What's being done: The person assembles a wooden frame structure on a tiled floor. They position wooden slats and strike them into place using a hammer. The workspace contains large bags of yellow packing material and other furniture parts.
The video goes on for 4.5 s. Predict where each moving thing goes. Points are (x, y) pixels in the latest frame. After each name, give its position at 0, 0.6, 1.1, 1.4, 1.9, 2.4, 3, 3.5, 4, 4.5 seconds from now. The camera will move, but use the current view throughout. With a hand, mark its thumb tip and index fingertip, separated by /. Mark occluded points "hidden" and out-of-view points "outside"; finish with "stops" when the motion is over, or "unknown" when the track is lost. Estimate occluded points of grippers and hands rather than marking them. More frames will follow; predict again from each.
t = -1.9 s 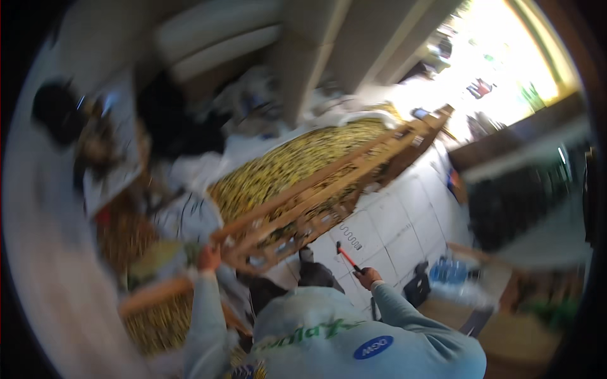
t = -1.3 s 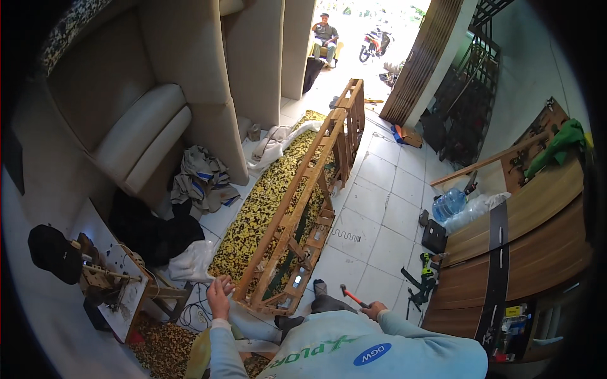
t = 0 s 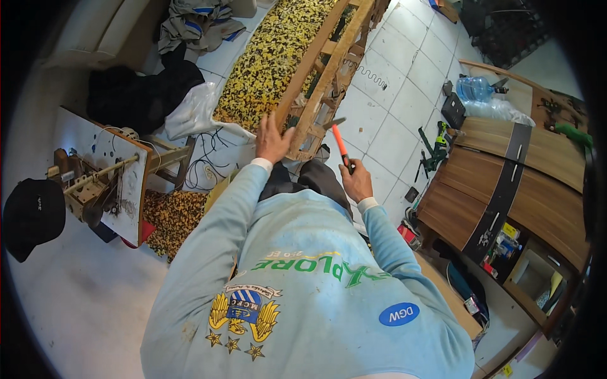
hammer with orange handle: (340, 144) (296, 119) (311, 114) (332, 128) (343, 150) (331, 139) (330, 129) (329, 126) (328, 130) (325, 125)
long wooden frame: (329, 62) (327, 61) (333, 70) (332, 71) (329, 71) stops
left hand: (292, 131)/(272, 114) (307, 139)/(268, 113) (304, 140)/(269, 111) (305, 141)/(293, 107) (301, 99)/(282, 83) (300, 109)/(283, 110) (295, 107)/(281, 108) (295, 107)/(279, 107) (298, 108)/(280, 106) (291, 103)/(278, 106)
right hand: (342, 168)/(348, 162) (325, 144)/(320, 128) (332, 147)/(328, 127) (334, 160)/(338, 148) (342, 178)/(345, 173) (332, 170)/(335, 167) (325, 156)/(334, 145) (325, 156)/(337, 141) (328, 159)/(340, 143) (325, 156)/(330, 143)

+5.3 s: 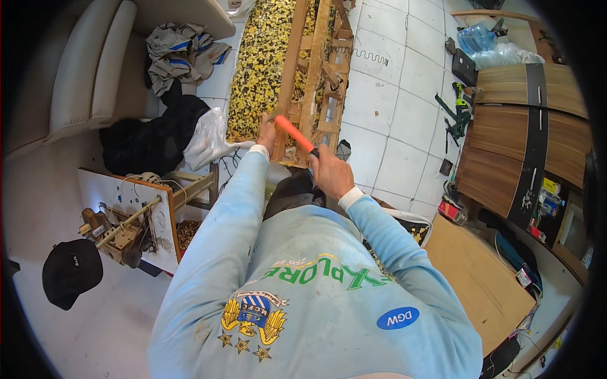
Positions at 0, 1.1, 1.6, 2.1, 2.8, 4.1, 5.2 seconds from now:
hammer with orange handle: (296, 135) (310, 129) (292, 117) (300, 123) (313, 127) (300, 126) (303, 99)
long wooden frame: (316, 68) (318, 66) (317, 66) (318, 63) (318, 60) stops
left hand: (263, 113)/(273, 113) (281, 112)/(285, 118) (281, 112)/(281, 119) (281, 110)/(284, 120) (282, 110)/(283, 117) (283, 111)/(282, 117) (288, 130)/(281, 129)
right hand: (309, 156)/(317, 152) (314, 148)/(325, 147) (310, 147)/(320, 144) (314, 145)/(322, 144) (325, 146)/(337, 149) (319, 144)/(326, 141) (320, 132)/(324, 137)

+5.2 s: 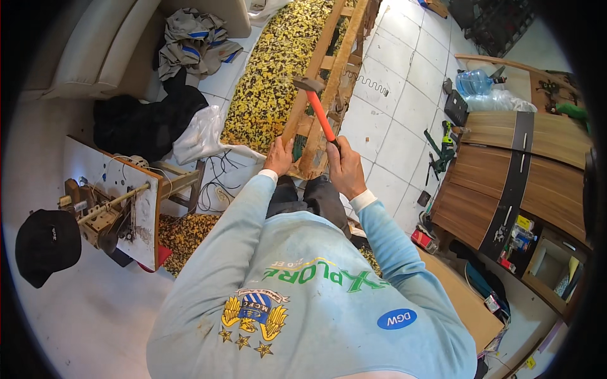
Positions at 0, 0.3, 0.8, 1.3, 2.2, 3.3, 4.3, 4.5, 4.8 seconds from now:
hammer with orange handle: (321, 115) (319, 128) (315, 111) (336, 93) (325, 132) (316, 76) (351, 115) (327, 137) (338, 133)
right hand: (331, 148)/(331, 153) (328, 154)/(334, 157) (328, 151)/(333, 150) (338, 141)/(342, 140) (341, 149)/(350, 145) (342, 119)/(353, 116) (352, 150)/(357, 148) (339, 161)/(346, 158) (335, 163)/(342, 164)

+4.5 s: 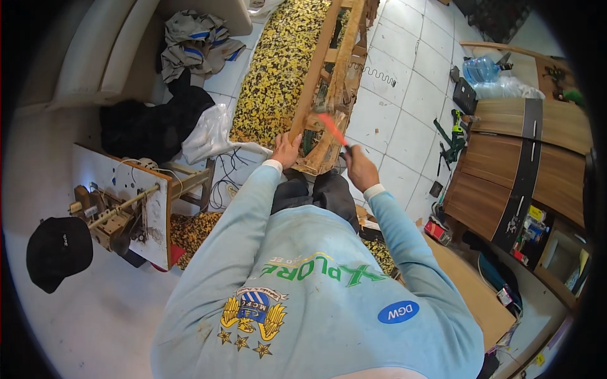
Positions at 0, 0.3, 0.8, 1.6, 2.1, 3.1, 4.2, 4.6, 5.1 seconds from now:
hammer with orange handle: (335, 131) (346, 126) (321, 144) (305, 151) (345, 126) (346, 173) (360, 171) (359, 172) (345, 181)
long wooden frame: (334, 70) (332, 71) (334, 74) (335, 71) (338, 74) (333, 88) stops
short splintered wooden slat: (322, 147) (322, 147) (322, 147) (322, 147) (322, 147) (322, 147) (326, 134) (323, 129) (322, 125)
left hand: (299, 136)/(289, 132) (297, 137)/(286, 136) (294, 136)/(291, 142) (295, 136)/(291, 143) (302, 135)/(309, 107) (319, 129)/(317, 114) (325, 153)/(320, 140) (328, 145)/(322, 139) (332, 136)/(326, 139)
right hand: (348, 154)/(355, 151) (344, 156)/(351, 157) (323, 161)/(326, 164) (310, 166)/(307, 179) (342, 152)/(330, 157) (351, 200)/(352, 203) (357, 196)/(357, 204) (357, 200)/(359, 206) (348, 209)/(350, 212)

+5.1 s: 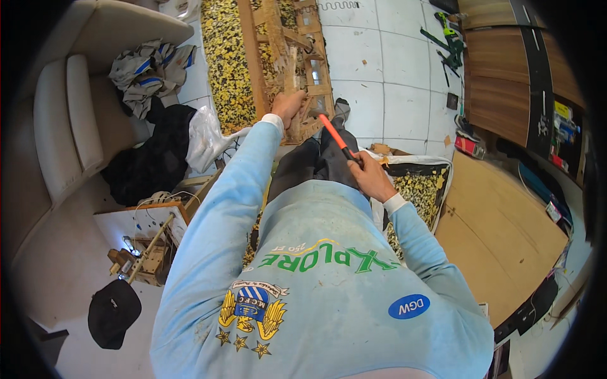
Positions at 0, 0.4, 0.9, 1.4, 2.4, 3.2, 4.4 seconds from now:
hammer with orange handle: (335, 135) (335, 139) (338, 137) (356, 120) (293, 158) (328, 138) (327, 146)
short splintered wooden slat: (290, 87) (288, 83) (289, 82) (306, 78) (284, 89) (241, 83) (269, 114)
left hand: (305, 93)/(302, 98) (302, 90)/(295, 95) (302, 94)/(290, 98) (310, 96)/(296, 94) (300, 89)/(287, 91) (256, 49)/(261, 62) (282, 132)/(266, 122)
right hand: (349, 165)/(354, 165) (343, 170)/(350, 165) (346, 159)/(345, 156) (358, 140)/(358, 140) (278, 160)/(276, 166) (303, 176)/(316, 160) (320, 172)/(331, 167)

